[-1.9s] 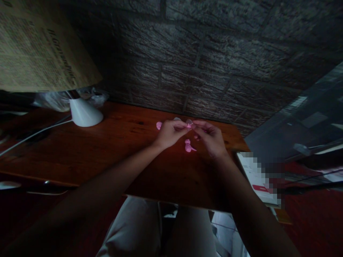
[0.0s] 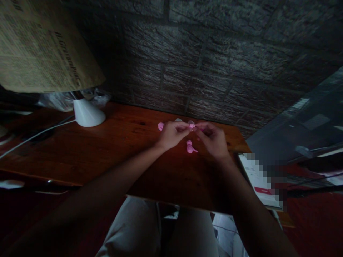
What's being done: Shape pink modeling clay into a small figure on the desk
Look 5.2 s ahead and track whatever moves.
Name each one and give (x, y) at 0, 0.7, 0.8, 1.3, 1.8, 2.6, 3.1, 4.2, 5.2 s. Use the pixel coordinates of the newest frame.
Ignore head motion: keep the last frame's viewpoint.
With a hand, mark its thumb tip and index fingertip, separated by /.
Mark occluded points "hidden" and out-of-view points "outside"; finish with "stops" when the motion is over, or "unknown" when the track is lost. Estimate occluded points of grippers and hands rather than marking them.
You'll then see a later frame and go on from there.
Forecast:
right hand: (194, 129)/(193, 128) (195, 128)/(193, 127) (195, 128)/(193, 127) (196, 129)/(193, 129) (202, 124)/(202, 125) (193, 131)/(189, 130) (195, 128)/(191, 126) stops

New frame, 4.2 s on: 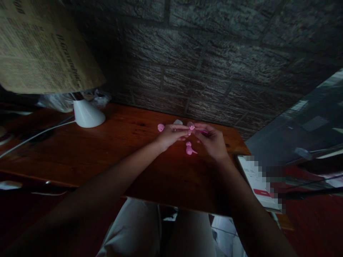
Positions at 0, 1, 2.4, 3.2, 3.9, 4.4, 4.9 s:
right hand: (192, 130)/(191, 126) (194, 128)/(192, 127) (192, 132)/(189, 133) (193, 133)/(192, 131) stops

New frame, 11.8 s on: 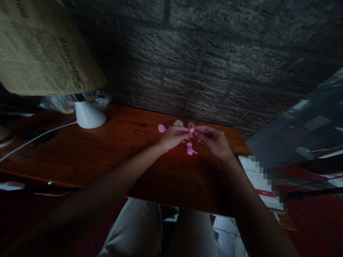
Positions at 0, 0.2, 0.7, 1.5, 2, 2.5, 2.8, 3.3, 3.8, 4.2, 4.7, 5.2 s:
left hand: (192, 134)/(194, 133) (193, 134)/(194, 136) (192, 134)/(194, 135) (194, 136)/(194, 139) (193, 135)/(193, 136) (192, 133)/(193, 134) (192, 136)/(194, 137) (193, 137)/(194, 141) (194, 137)/(194, 140) (193, 134)/(194, 135) (193, 132)/(194, 132) (193, 127)/(193, 127)

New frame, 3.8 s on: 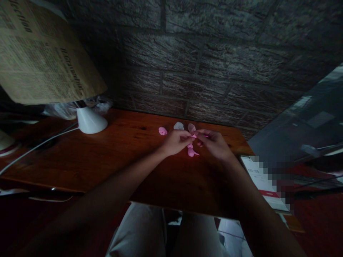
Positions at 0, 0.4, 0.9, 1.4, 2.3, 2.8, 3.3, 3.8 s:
small pink clay limb piece: (194, 135) (193, 132) (192, 132) (191, 127) (193, 128) (194, 126) (190, 126) (186, 122)
left hand: (194, 139)/(195, 142) (194, 136)/(195, 136) (194, 134)/(195, 134) (193, 129)/(193, 129) (195, 127)/(194, 133) (194, 129)/(194, 131) (194, 132)/(195, 130) (191, 128)/(191, 126)

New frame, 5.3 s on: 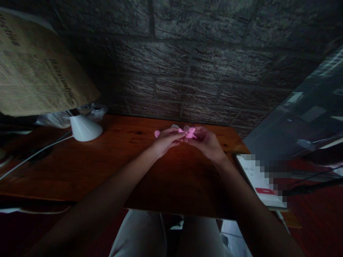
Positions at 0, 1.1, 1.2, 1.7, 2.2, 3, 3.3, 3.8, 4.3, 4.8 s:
small pink clay limb piece: (181, 131) (182, 130) (182, 130) (183, 129) (184, 127) (184, 128) (183, 127) (183, 127) (184, 126) (186, 127)
pink clay figure body: (191, 133) (191, 129) (191, 129) (190, 127) (190, 126) stops
left hand: (187, 134)/(183, 133) (187, 133)/(185, 130) (187, 134)/(185, 130) (186, 133)/(185, 130) (186, 131)/(185, 128) (186, 131)/(186, 128) (186, 130)/(186, 128) (185, 130)/(187, 128) (186, 132)/(188, 125) (187, 134)/(191, 126)
right hand: (184, 140)/(189, 131) (186, 136)/(189, 129) (185, 136)/(189, 128) (186, 136)/(188, 127) (188, 134)/(191, 126) (187, 134)/(191, 126) (188, 132)/(189, 126) stops

